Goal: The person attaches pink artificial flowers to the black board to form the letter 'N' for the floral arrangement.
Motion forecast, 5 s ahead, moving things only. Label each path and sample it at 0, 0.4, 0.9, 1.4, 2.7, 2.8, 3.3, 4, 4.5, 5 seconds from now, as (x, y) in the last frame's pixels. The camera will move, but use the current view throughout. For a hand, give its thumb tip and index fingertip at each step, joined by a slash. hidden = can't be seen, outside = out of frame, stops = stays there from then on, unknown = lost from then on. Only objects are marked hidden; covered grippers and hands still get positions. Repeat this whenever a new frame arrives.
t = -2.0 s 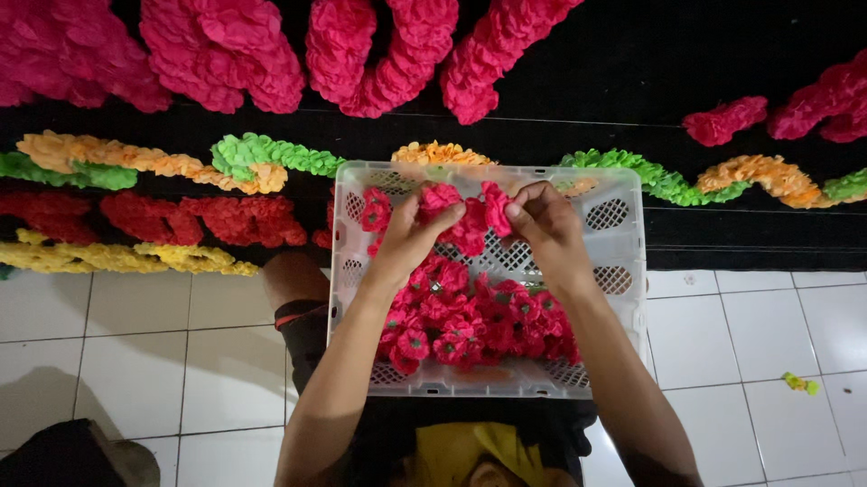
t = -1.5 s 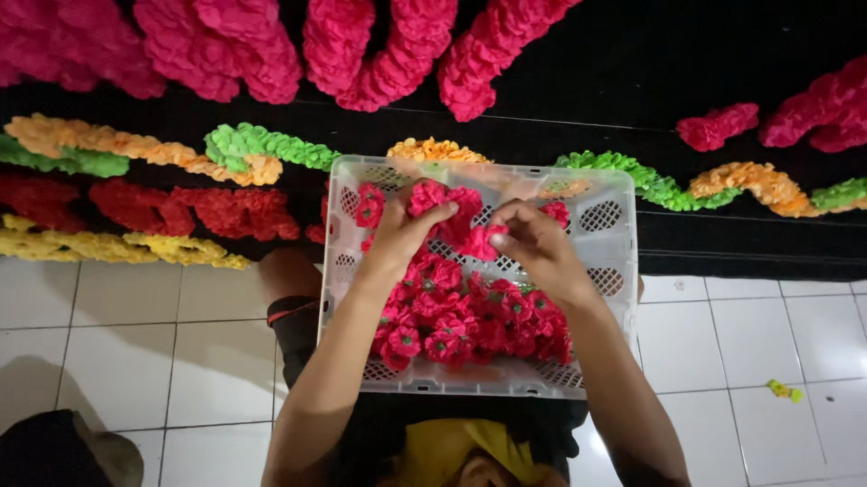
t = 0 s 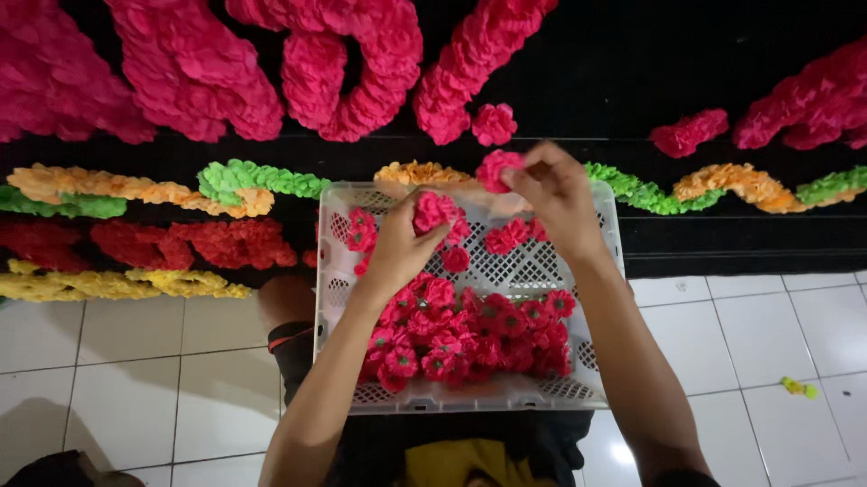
bunch of pink flowers: (439, 215) (483, 182) (477, 190) (461, 205) (444, 188) (439, 193) (440, 194) (430, 188) (454, 183) (444, 180)
pink artificial flower: (499, 170) (500, 125) (504, 109) (503, 117) hidden hidden hidden hidden hidden hidden
pink artificial flower: hidden hidden hidden hidden (514, 100) (514, 102) (526, 84) (526, 84) hidden hidden
left hand: (453, 228)/(451, 200) (475, 204)/(495, 143) (484, 210)/(482, 142) (482, 204)/(473, 173) (467, 206)/(453, 159) (455, 199)/(443, 162) (455, 203)/(449, 174) (445, 192)/(432, 169) (467, 185)/(455, 161) (483, 178)/(468, 165)
right hand: (499, 176)/(514, 170) (502, 138)/(521, 133) (505, 103)/(535, 111) (519, 149)/(523, 137) (507, 103)/(520, 97) (507, 107)/(529, 100) (534, 118)/(539, 123) (513, 147)/(529, 129) (532, 71)/(544, 81) (514, 149)/(520, 140)

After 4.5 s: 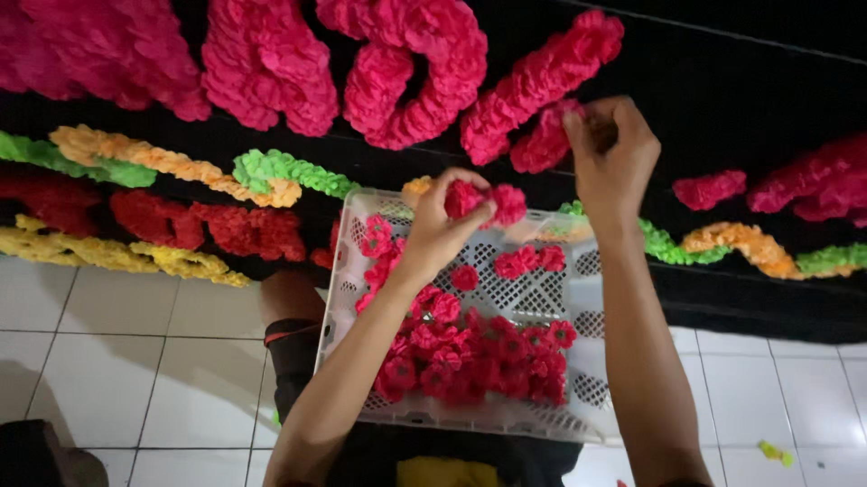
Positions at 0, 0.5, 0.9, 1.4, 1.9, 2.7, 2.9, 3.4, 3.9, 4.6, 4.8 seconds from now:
bunch of pink flowers: (482, 203) (475, 198) (464, 188) (480, 186) (491, 181) (494, 187) (500, 182) (523, 180) (532, 159) (587, 116) (592, 94)
pink artificial flower: hidden (546, 178) (561, 118) (567, 108) (568, 110) hidden hidden hidden hidden hidden hidden
left hand: (495, 206)/(486, 182) (513, 201)/(499, 188) (486, 205)/(468, 168) (497, 199)/(488, 168) (507, 200)/(497, 183) (495, 196)/(487, 184) (490, 190)/(487, 174) (513, 183)/(510, 177) (524, 171)/(510, 158) (529, 188)/(548, 132) (511, 212)/(521, 163)
right hand: (571, 109)/(581, 120) (546, 178)/(553, 170) (557, 117)/(578, 117) (569, 105)/(581, 115) (510, 195)/(521, 177) (579, 94)/(586, 95) (579, 93)/(592, 101) (580, 92)/(595, 101) (564, 95)/(607, 72) (581, 120)/(603, 108) (578, 96)/(597, 85)

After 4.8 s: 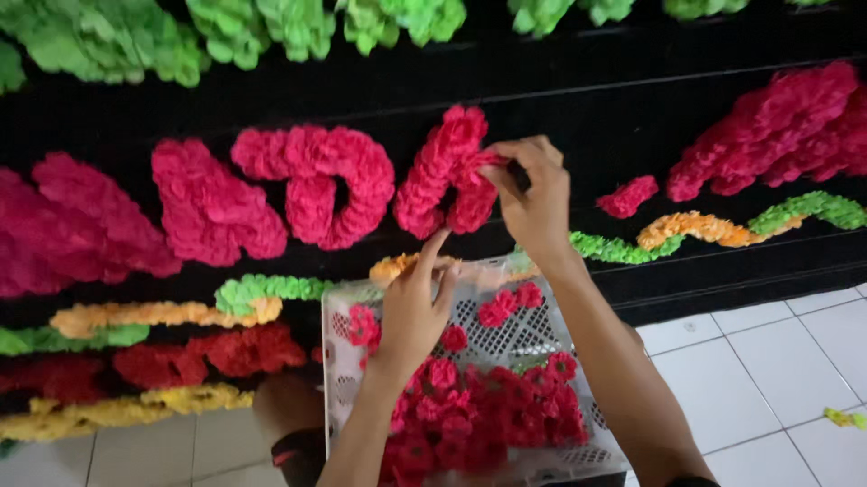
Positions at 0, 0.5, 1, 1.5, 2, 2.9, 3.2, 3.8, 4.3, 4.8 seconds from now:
white plastic basket of flowers: (470, 375) (470, 375) (470, 375) (470, 375) (470, 375) (470, 375) (470, 375) (470, 375) (470, 375) (491, 383)
small cluster of pink flowers: (627, 196) (627, 196) (616, 195) (519, 253) (403, 264) (429, 266) (399, 278) (425, 273) hidden hidden
pink artificial flower: hidden hidden hidden hidden hidden hidden (474, 224) (460, 208) hidden hidden
left hand: (459, 271)/(454, 228) (456, 272)/(456, 242) (529, 298)/(544, 277) (538, 266)/(527, 232) (415, 269)/(407, 256) (426, 264)/(429, 263) (411, 261)/(414, 267) (427, 279)/(421, 260) (465, 320)/(441, 287) (428, 290)/(410, 276)
right hand: (477, 166)/(488, 154) (484, 149)/(514, 145) (615, 190)/(632, 178) (537, 251)/(527, 226) (452, 246)/(456, 230) (438, 255)/(441, 258) (476, 224)/(482, 223) (460, 209)/(468, 204) (488, 206)/(508, 229) (475, 268)/(502, 266)

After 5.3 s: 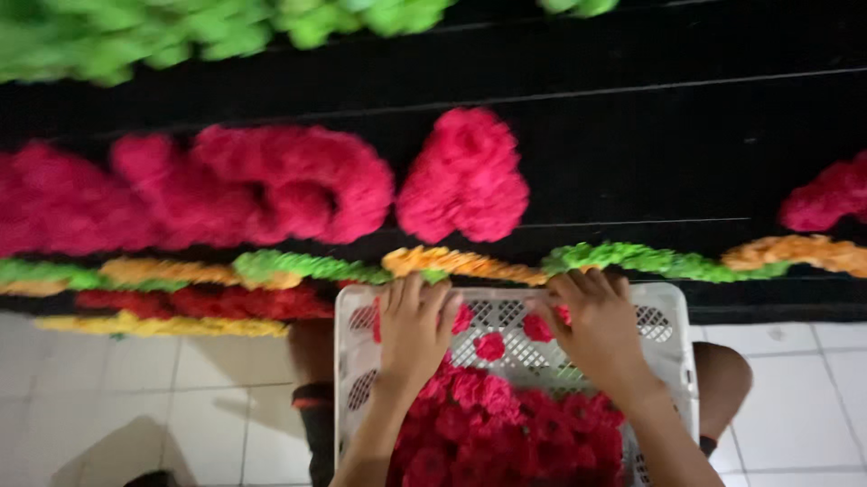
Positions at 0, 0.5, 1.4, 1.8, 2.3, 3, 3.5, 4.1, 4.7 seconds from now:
white plastic basket of flowers: (515, 399) (598, 392) (597, 382) stops
handful of pink flowers: hidden hidden (660, 295) (587, 310) (536, 292) (529, 292) (529, 290) (540, 272) (525, 266)
pink artificial flower: hidden hidden hidden hidden (599, 272) (573, 214) (582, 207) stops
left hand: (463, 297)/(450, 286) (562, 290)/(566, 257) (679, 337)/(644, 263) (591, 318)/(578, 278) (560, 306)/(538, 268) (537, 297)/(529, 270) (539, 295)/(527, 269) (539, 279)/(530, 261) (523, 277)/(516, 254)
right hand: (534, 302)/(550, 293) (778, 239)/(767, 217) (636, 327)/(689, 264) (624, 319)/(621, 301) (594, 281)/(605, 271) (580, 215)/(590, 208) (588, 206)/(595, 201) (573, 275)/(581, 278) (580, 213)/(588, 201)

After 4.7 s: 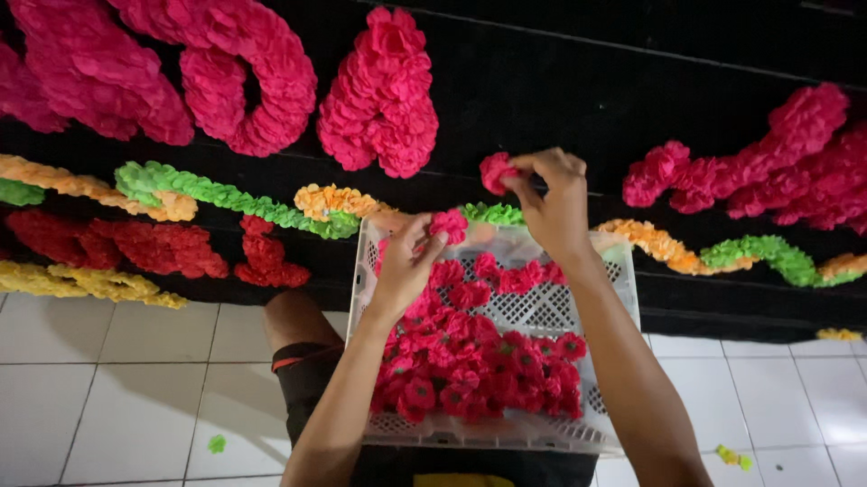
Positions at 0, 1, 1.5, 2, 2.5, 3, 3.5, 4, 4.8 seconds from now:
handful of pink flowers: (448, 226) (501, 164) hidden hidden hidden hidden hidden hidden hidden
clump of pink flowers: (656, 174) (656, 174) (660, 177) (653, 198) (477, 262) (444, 232) (480, 227) (478, 218) (461, 198)
pink artificial flower: hidden hidden hidden hidden hidden (513, 227) (527, 193) (497, 152) (506, 138)
left hand: (445, 234)/(443, 217) (461, 250)/(466, 228) (464, 251)/(470, 235) (504, 264)/(510, 250) (484, 259)/(476, 240) (482, 246)/(466, 215) (482, 242)/(503, 162) (477, 237)/(496, 173) (480, 195)/(463, 181)
right hand: (499, 179)/(507, 168) (496, 167)/(513, 154) (618, 185)/(648, 168) (637, 209)/(663, 189) (513, 278)/(511, 251) (519, 224)/(530, 206) (526, 199)/(533, 187) (504, 159)/(514, 152) (491, 209)/(495, 189)

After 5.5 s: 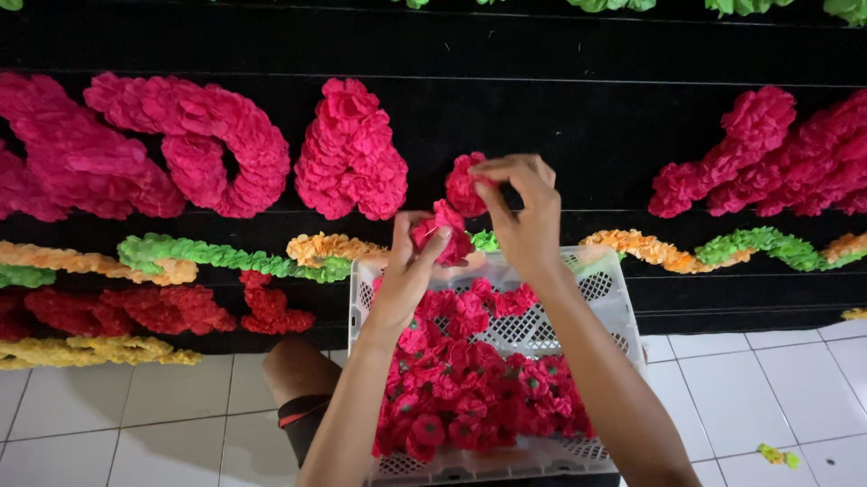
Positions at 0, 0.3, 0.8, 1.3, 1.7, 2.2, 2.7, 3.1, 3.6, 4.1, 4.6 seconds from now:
clump of pink flowers: (443, 233) (442, 238) (448, 247) (457, 225) (460, 234) (463, 244) (447, 237) (434, 223) (462, 201) (500, 133) (508, 112)
pink artificial flower: (471, 173) (471, 171) (479, 154) (479, 154) hidden hidden hidden hidden hidden hidden hidden
pink artificial flower: hidden hidden hidden (501, 188) (483, 159) (484, 143) (484, 143) hidden hidden hidden hidden
pink artificial flower: hidden hidden hidden hidden hidden hidden (508, 192) (495, 147) (494, 123) hidden hidden
left hand: (458, 229)/(442, 214) (449, 234)/(448, 218) (451, 245)/(452, 226) (479, 221)/(475, 166) (473, 219)/(473, 177) (478, 259)/(445, 177) (447, 238)/(440, 198) (430, 231)/(421, 206) (458, 209)/(442, 195) (465, 221)/(468, 179) (462, 240)/(431, 173)
right hand: (472, 183)/(476, 180) (472, 172)/(487, 167) (459, 204)/(484, 214) (493, 189)/(502, 177) (490, 164)/(497, 155) (465, 245)/(460, 226) (501, 192)/(513, 174) (494, 149)/(497, 140) (491, 140)/(518, 141) (501, 136)/(510, 134) (611, 119)/(618, 114)

